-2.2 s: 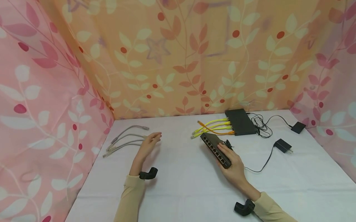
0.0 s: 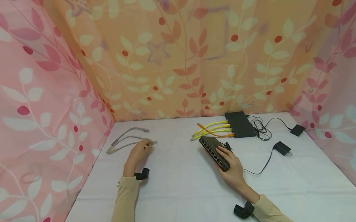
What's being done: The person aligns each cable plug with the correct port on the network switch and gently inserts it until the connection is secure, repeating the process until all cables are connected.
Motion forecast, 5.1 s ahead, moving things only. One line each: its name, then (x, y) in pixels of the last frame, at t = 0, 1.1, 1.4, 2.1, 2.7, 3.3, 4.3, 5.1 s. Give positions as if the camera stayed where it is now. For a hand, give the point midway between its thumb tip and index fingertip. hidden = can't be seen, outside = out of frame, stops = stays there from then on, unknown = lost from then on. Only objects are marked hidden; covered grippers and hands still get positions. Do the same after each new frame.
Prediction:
gray ethernet cable: (118, 183) (140, 164) (146, 164) (159, 167) (171, 170) (178, 171) (195, 171) (193, 172)
left hand: (152, 145) (175, 153) (181, 157) (197, 165) (210, 168) (217, 169) stops

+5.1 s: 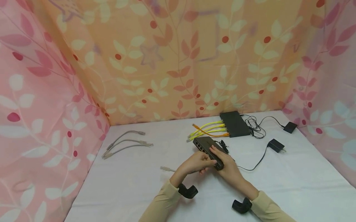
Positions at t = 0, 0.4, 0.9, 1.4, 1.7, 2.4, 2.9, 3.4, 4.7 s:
gray ethernet cable: (128, 147) (128, 147) (128, 147) (128, 147) (128, 147) (128, 147) (127, 146) (126, 150) (125, 173)
left hand: (212, 167) (211, 166) (198, 155) (176, 144) (165, 142) (149, 144) (147, 146) (147, 147) (159, 144)

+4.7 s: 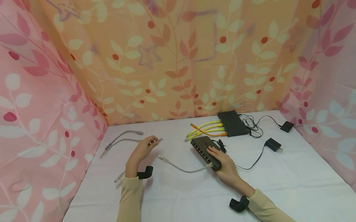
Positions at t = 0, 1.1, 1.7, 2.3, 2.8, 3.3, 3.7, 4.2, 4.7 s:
gray ethernet cable: (123, 173) (134, 160) (150, 161) (157, 164) (165, 171) (165, 175) (165, 177) stops
left hand: (157, 143) (174, 146) (185, 151) (194, 158) (200, 160) (200, 163) (202, 164) (204, 164) (204, 165)

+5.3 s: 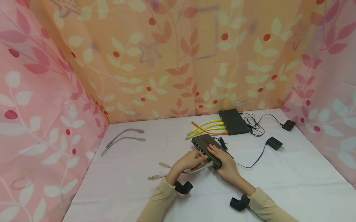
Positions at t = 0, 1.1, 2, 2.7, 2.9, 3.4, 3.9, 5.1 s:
gray ethernet cable: (166, 176) (182, 175) stops
gray ethernet cable: (121, 138) (121, 138) (121, 138) (121, 138) (121, 138) (122, 138) (121, 139) (126, 151)
left hand: (206, 162) (182, 150) (164, 146) (147, 140) (144, 139) (141, 139) (141, 139) (150, 140)

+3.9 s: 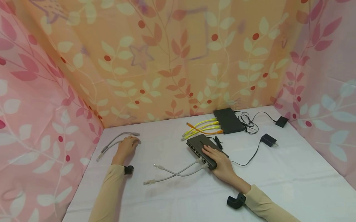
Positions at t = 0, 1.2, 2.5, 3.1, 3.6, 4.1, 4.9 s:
gray ethernet cable: (116, 142) (120, 155) (166, 145) (177, 149) (185, 152) (190, 154) (167, 203)
left hand: (136, 142) (146, 142) (167, 146) (177, 151) (185, 154) (191, 155) (195, 156)

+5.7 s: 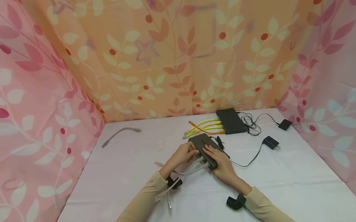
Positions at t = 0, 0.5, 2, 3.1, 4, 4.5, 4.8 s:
gray ethernet cable: (168, 192) (168, 192) (171, 171) stops
left hand: (197, 152) (197, 152) (187, 149) (150, 139) (135, 133) stops

